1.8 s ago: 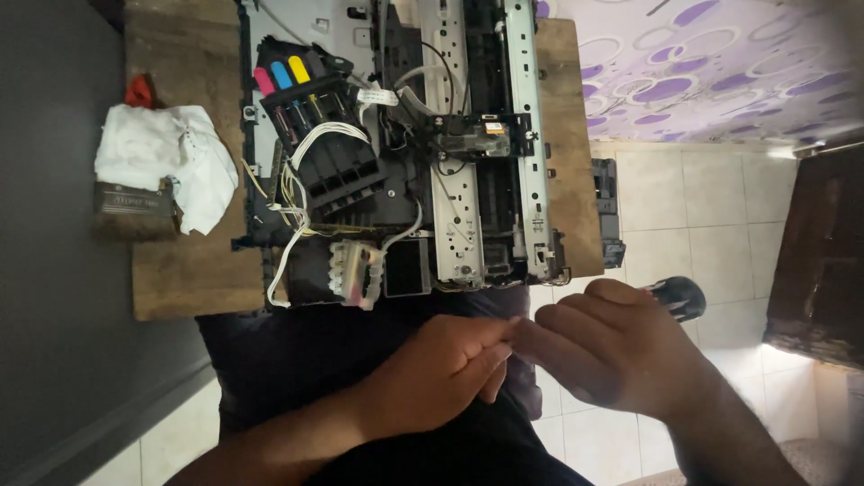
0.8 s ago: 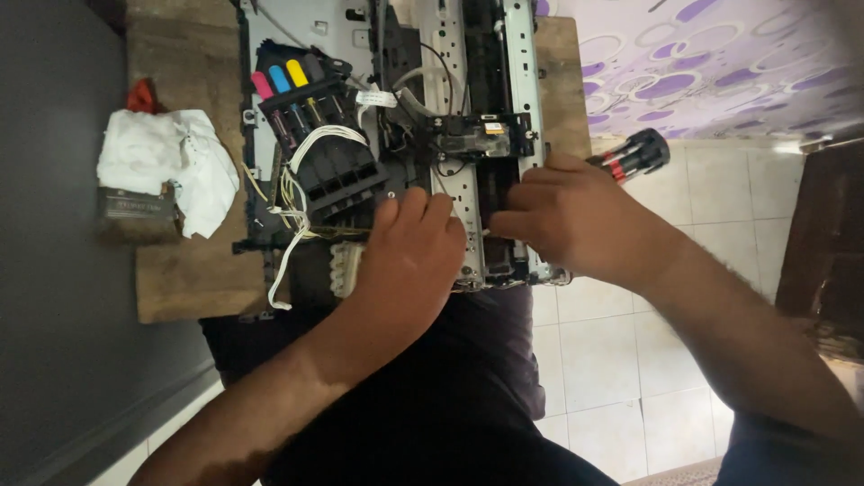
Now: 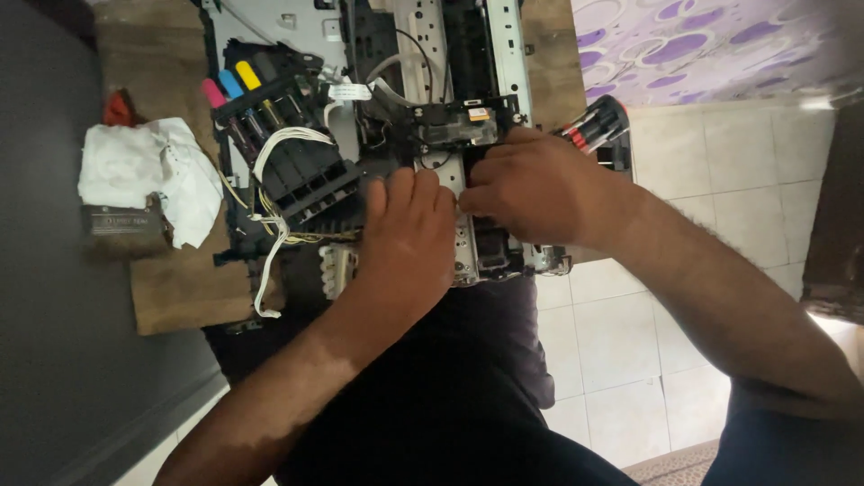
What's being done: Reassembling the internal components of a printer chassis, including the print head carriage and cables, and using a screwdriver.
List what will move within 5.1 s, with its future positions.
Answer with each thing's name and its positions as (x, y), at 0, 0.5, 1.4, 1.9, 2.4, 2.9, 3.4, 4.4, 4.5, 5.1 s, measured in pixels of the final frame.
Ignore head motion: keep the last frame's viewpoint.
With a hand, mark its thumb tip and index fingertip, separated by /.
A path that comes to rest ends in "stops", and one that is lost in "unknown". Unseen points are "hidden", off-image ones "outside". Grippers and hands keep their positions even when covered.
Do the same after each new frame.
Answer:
black and red multi-bit screwdriver: (589, 130) (580, 121) (593, 132) (584, 134) (589, 134) (589, 134) (587, 132) (592, 148) (585, 136) (578, 128)
left hand: (440, 222)/(436, 214) (440, 218)/(440, 223) (442, 205)/(440, 216) (447, 208)/(438, 215) (447, 210)/(438, 214) (444, 206)/(441, 209) (453, 209)/(439, 213) (439, 199)/(430, 220) (442, 199)/(432, 218) (449, 187)/(427, 223)
right hand: (472, 211)/(490, 210) (475, 210)/(487, 209) (480, 216)/(485, 216) (473, 222)/(488, 217) (488, 214)/(486, 215) (490, 220)/(484, 220) (485, 216)/(485, 216) (476, 220)/(488, 214) (474, 217)/(481, 214) (463, 225)/(480, 218)

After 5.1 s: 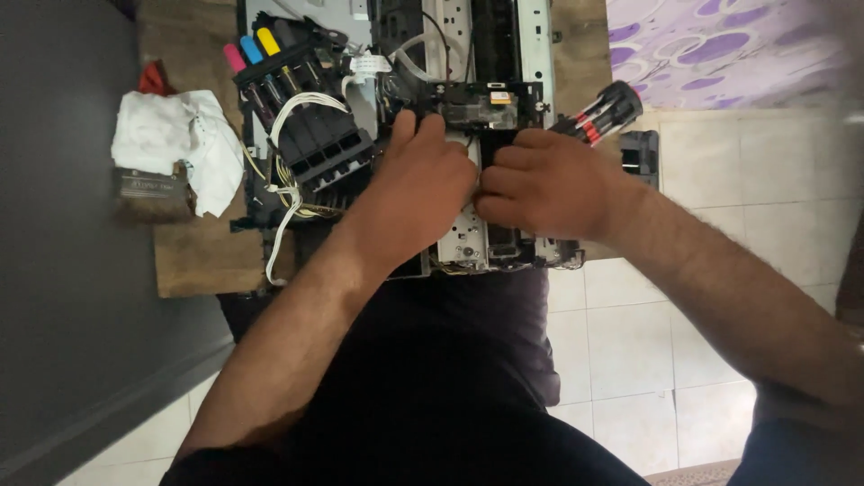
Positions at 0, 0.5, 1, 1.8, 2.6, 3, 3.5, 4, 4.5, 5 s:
black and red multi-bit screwdriver: (598, 117) (621, 156) (574, 109) (581, 117) (568, 109) (560, 109) (535, 113) (582, 172) (573, 158) (543, 119)
left hand: (464, 172)/(440, 207) (474, 165)/(461, 187) (474, 163)/(457, 189) (466, 183)/(461, 187) (480, 161)/(448, 195) (468, 158)/(447, 200) (489, 159)/(455, 196) (480, 158)/(441, 194) (473, 177)/(450, 197) (455, 194)/(445, 211)
right hand: (475, 211)/(492, 204) (485, 211)/(495, 205) (460, 202)/(495, 204) (457, 202)/(483, 205) (456, 209)/(477, 203) (455, 206)/(481, 205) (441, 210)/(469, 203) (454, 214)/(479, 213) (451, 217)/(470, 212) (449, 211)/(480, 209)

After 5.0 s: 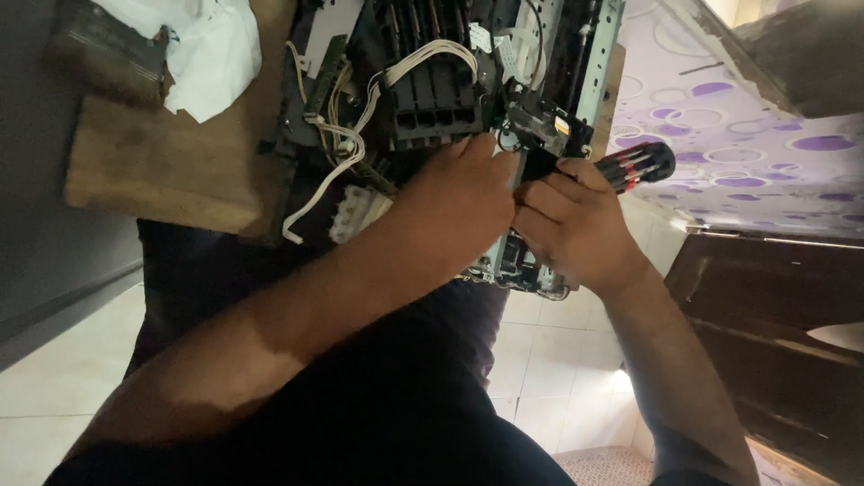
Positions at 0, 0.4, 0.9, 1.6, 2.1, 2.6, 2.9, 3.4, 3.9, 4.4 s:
black and red multi-bit screwdriver: (630, 167) (642, 171) (653, 187) (655, 203) (650, 205) (642, 210) (644, 209) (642, 195) (636, 196) (634, 183)
left hand: (491, 197)/(479, 211) (487, 207)/(481, 213) (505, 193)/(495, 220) (481, 213)/(504, 198) (475, 214)/(503, 198) (464, 228)/(500, 192) (467, 230)/(504, 188) (476, 229)/(519, 182) (469, 242)/(509, 179) (497, 220)/(495, 216)

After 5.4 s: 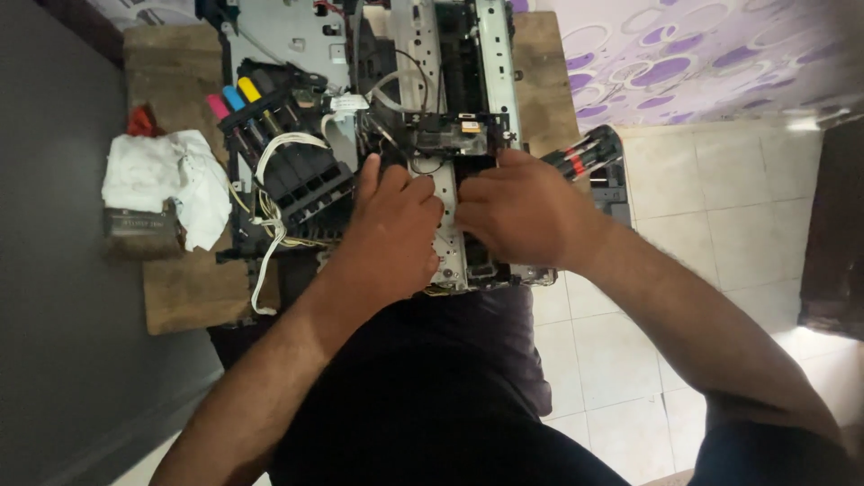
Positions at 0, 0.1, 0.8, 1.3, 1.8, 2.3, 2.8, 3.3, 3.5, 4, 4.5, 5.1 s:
black and red multi-bit screwdriver: (585, 155) (582, 157) (561, 153) (551, 152) (558, 155) (565, 161) (566, 164) (538, 145) (527, 142) (545, 164) (555, 181) (555, 193)
left hand: (446, 253)/(428, 222) (447, 240)/(429, 225) (436, 252)/(425, 221) (441, 260)/(426, 246) (458, 215)/(434, 226) (444, 189)/(426, 220) (442, 197)/(432, 212) (447, 178)/(425, 215) (456, 189)/(433, 212) (450, 178)/(422, 215) (448, 195)/(422, 220) (466, 171)/(446, 200)
right hand: (451, 223)/(473, 220) (454, 227)/(471, 224) (435, 222)/(455, 222) (437, 228)/(447, 224) (440, 224)/(457, 222) (439, 229)/(462, 228) (442, 237)/(462, 233) (434, 236)/(454, 231) (424, 233)/(455, 231) (430, 238)/(452, 232) (441, 239)/(459, 235) (431, 241)/(449, 238)

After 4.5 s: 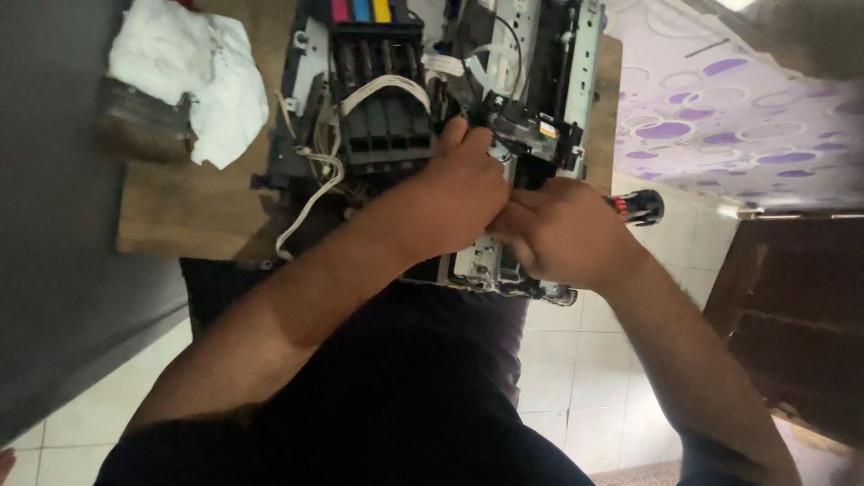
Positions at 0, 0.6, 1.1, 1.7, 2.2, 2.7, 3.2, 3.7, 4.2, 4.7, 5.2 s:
black and red multi-bit screwdriver: (635, 208) (639, 219) (633, 182) (631, 186) (616, 170) (612, 164) (609, 153) (605, 173) (614, 173) (595, 167) (595, 176)
left hand: (499, 188)/(468, 206) (511, 168)/(485, 191) (520, 161)/(496, 187) (526, 170)/(506, 198) (490, 140)/(484, 170) (483, 156)/(475, 181) (483, 150)/(473, 173) (492, 135)/(479, 156) (493, 134)/(478, 153) (475, 148)/(475, 161) (492, 135)/(481, 165)
right hand: (496, 231)/(512, 232) (489, 231)/(505, 232) (484, 232)/(504, 226) (484, 216)/(505, 222) (489, 221)/(512, 231) (490, 223)/(514, 232) (480, 232)/(504, 233) (483, 246)/(511, 243) (479, 242)/(502, 243) (473, 241)/(502, 243) (478, 232)/(504, 242)

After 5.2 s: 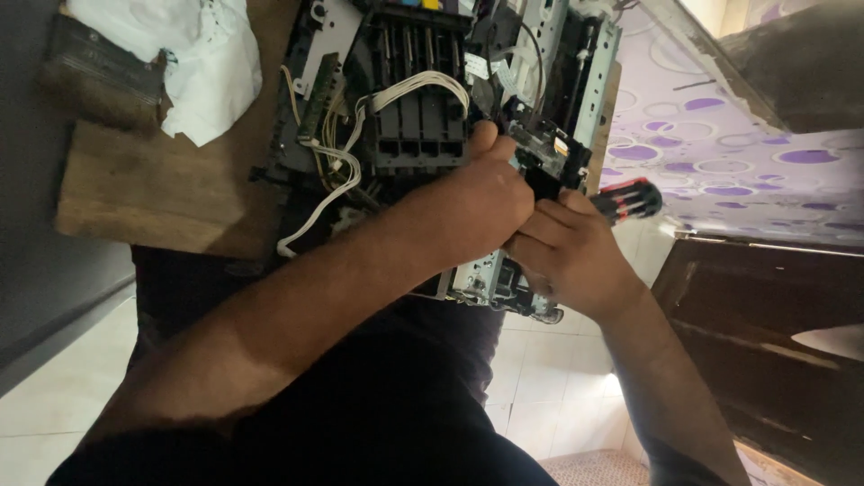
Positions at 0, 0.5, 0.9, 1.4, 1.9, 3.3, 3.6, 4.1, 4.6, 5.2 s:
black and red multi-bit screwdriver: (624, 203) (627, 206) (631, 202) (620, 200) (642, 268) (621, 231) (635, 237) (639, 298) (626, 344) (579, 397)
left hand: (499, 139)/(482, 168) (509, 201)/(486, 212) (494, 194)/(476, 201) (507, 191)/(493, 199) (503, 195)/(489, 201) (501, 179)/(485, 193) (502, 203)/(481, 204) (471, 231)/(473, 216) (490, 214)/(489, 234) (497, 231)/(454, 233)
right hand: (497, 245)/(517, 256) (499, 242)/(513, 250) (500, 248)/(516, 253) (501, 254)/(511, 255) (490, 251)/(492, 250) (488, 251)/(486, 242) (493, 252)/(505, 251) (594, 274)/(596, 271) (663, 318)/(666, 322) (644, 370)/(636, 365)

